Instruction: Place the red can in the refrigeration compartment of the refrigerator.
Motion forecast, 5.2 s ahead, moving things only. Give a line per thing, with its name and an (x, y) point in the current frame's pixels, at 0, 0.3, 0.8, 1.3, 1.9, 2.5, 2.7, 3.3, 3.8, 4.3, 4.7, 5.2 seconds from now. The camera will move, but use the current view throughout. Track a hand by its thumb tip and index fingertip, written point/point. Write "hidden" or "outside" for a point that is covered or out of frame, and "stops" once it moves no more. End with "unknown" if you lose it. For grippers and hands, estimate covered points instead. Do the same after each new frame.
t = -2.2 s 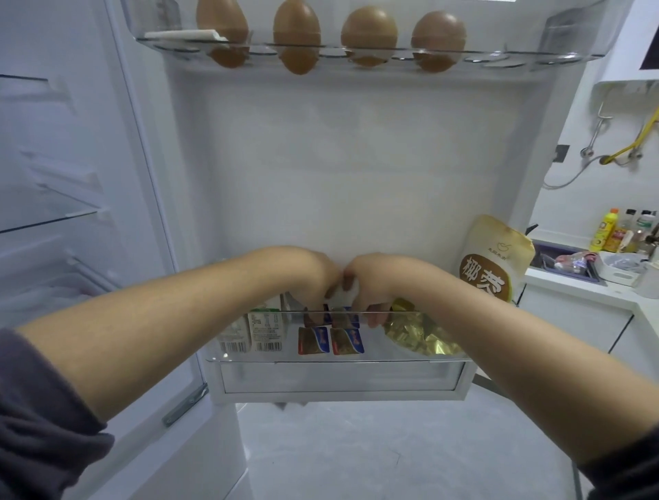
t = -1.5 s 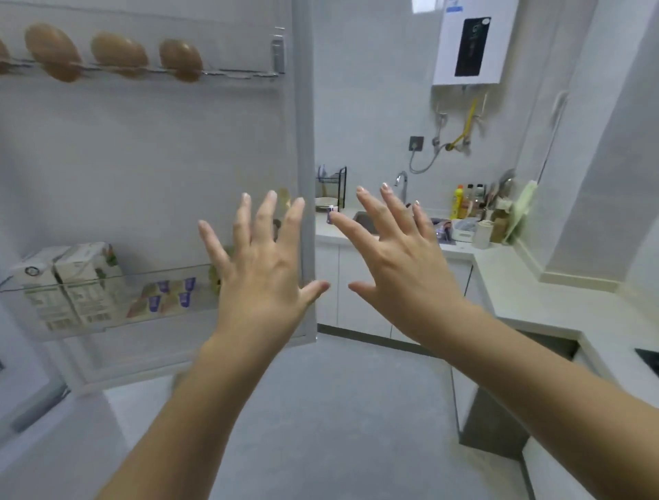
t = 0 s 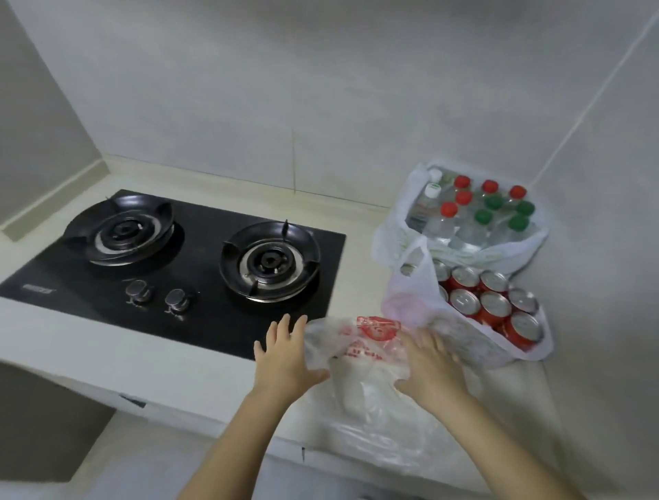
clear plastic bag with red logo: (366, 387) (366, 387) (370, 405) (316, 246) (317, 230) (318, 218) (324, 220) stops
red cola can: (441, 295) (441, 295) (441, 295) (441, 295) (441, 295) (441, 295) (441, 295) (441, 295) (441, 295) (436, 295) (428, 296) (450, 274)
left hand: (329, 368)/(300, 312) (339, 376)/(302, 313) (327, 377)/(331, 365) (281, 216)/(283, 202) (288, 217)/(288, 207) (294, 197)/(289, 176) (307, 187)/(301, 161) (444, 236)/(446, 224) (404, 283)/(407, 258) (406, 304)/(397, 273) (415, 293)/(408, 269) (420, 280)/(407, 243)
right hand: (393, 381)/(396, 330) (416, 389)/(405, 330) (405, 380)/(387, 358) (350, 224)/(344, 203) (347, 236)/(340, 208) (335, 207)/(337, 188) (340, 196)/(343, 172) (450, 243)/(453, 215) (436, 290)/(435, 269) (428, 296)/(435, 274) (418, 300)/(427, 269) (430, 277)/(444, 230)

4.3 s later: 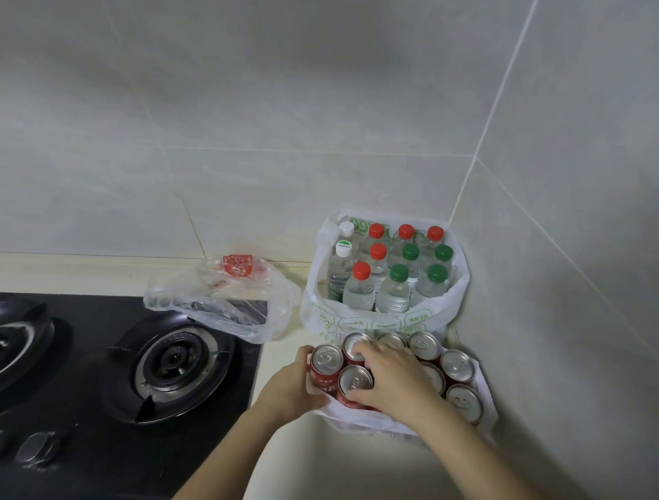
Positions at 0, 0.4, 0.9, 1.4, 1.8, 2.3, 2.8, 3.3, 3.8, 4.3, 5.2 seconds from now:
red cola can: (325, 369) (329, 366) (310, 360) (160, 485) outside outside outside outside outside outside hidden
red cola can: (354, 389) (347, 388) (351, 381) (245, 451) (242, 497) (244, 495) (247, 480) (256, 467) (246, 465) outside hidden
left hand: (329, 394)/(318, 353) (338, 378)/(329, 346) (329, 377)/(308, 331) (198, 477)/(148, 429) outside outside outside outside outside outside unknown
right hand: (348, 388)/(355, 353) (341, 390)/(347, 347) (335, 379)/(344, 314) (238, 449)/(236, 384) (228, 497)/(238, 446) (236, 498)/(241, 445) outside/(253, 441) outside/(260, 470) outside/(244, 477) outside/(74, 488) unknown

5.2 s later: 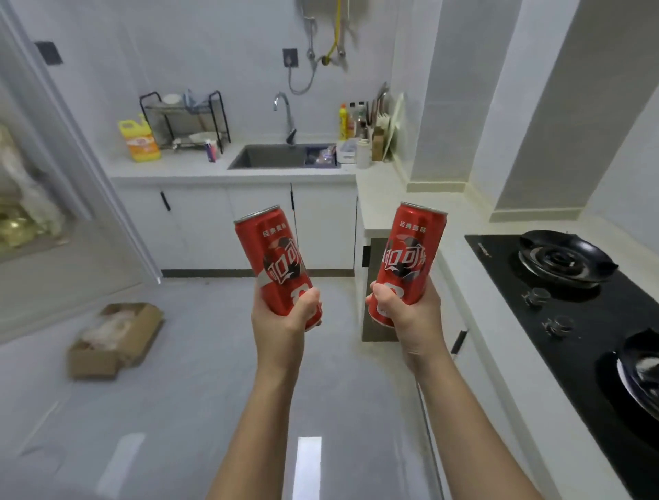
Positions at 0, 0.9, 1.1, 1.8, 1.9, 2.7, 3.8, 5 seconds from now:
red cola can: (278, 267) (5, 401) outside hidden hidden hidden hidden hidden
red cola can: (407, 265) (182, 266) (130, 300) hidden hidden hidden hidden hidden
left hand: (315, 288)/(282, 265) (104, 377)/(21, 386) (26, 462)/outside unknown
right hand: (371, 286)/(392, 261) (165, 318)/(153, 287) (110, 367)/(98, 330) unknown

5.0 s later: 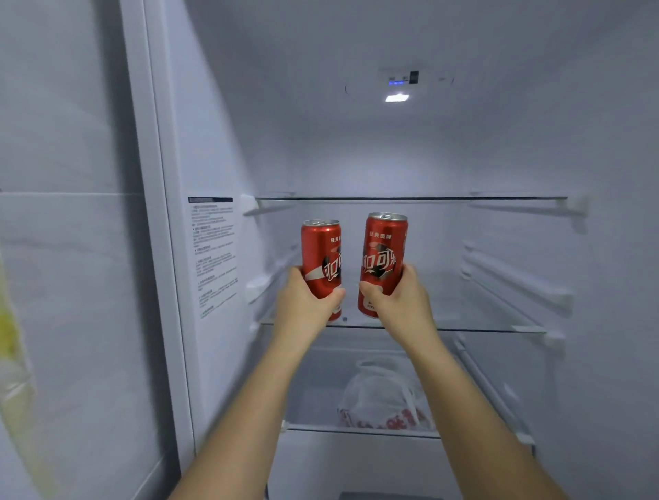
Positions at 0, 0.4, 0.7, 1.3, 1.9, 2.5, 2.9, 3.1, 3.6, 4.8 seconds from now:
red cola can: (322, 268) (324, 266) (324, 266) (320, 250) (314, 243) (309, 242) (309, 242) (309, 242) (309, 242) hidden
red cola can: (382, 264) (373, 266) (370, 266) (360, 250) (339, 242) (333, 243) (333, 243) (333, 243) (333, 243) hidden
left hand: (342, 289)/(315, 268) (345, 284)/(315, 264) (344, 284)/(315, 264) (337, 267)/(313, 256) (309, 264)/(305, 266) (310, 263)/(308, 262) (323, 270)/(319, 264) (325, 270)/(324, 268) (475, 313)/(444, 263) unknown
right hand: (361, 283)/(383, 262) (354, 283)/(375, 264) (351, 283)/(371, 264) (348, 266)/(364, 263) (333, 262)/(350, 266) (333, 265)/(344, 265) (344, 269)/(357, 261) (366, 277)/(379, 263) (512, 339)/(520, 277) unknown

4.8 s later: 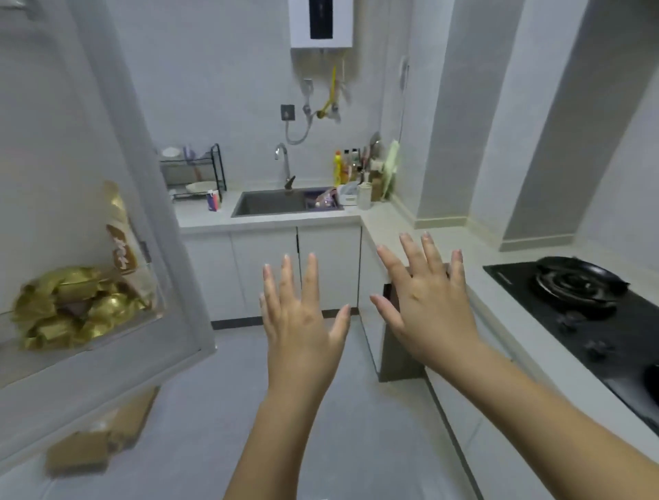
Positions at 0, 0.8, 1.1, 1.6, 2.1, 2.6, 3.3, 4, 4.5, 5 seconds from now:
left hand: (347, 302)/(309, 251) outside outside outside outside outside outside outside outside outside
right hand: (370, 292)/(380, 240) outside outside outside outside outside outside outside outside outside

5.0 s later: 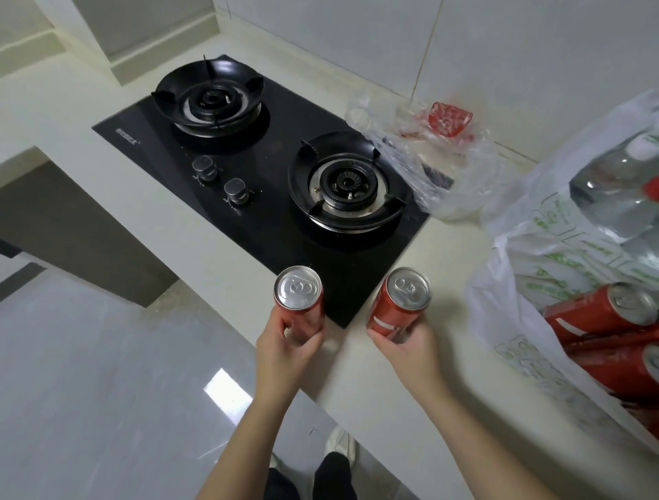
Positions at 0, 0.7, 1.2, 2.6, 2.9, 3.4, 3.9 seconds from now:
red cola can: (300, 302) (182, 48) hidden hidden hidden hidden hidden
red cola can: (398, 303) (592, 61) hidden hidden hidden hidden hidden
left hand: (324, 332)/(305, 306) (323, 164)/(246, 85) unknown
right hand: (369, 333)/(383, 314) (466, 147)/(521, 47) unknown

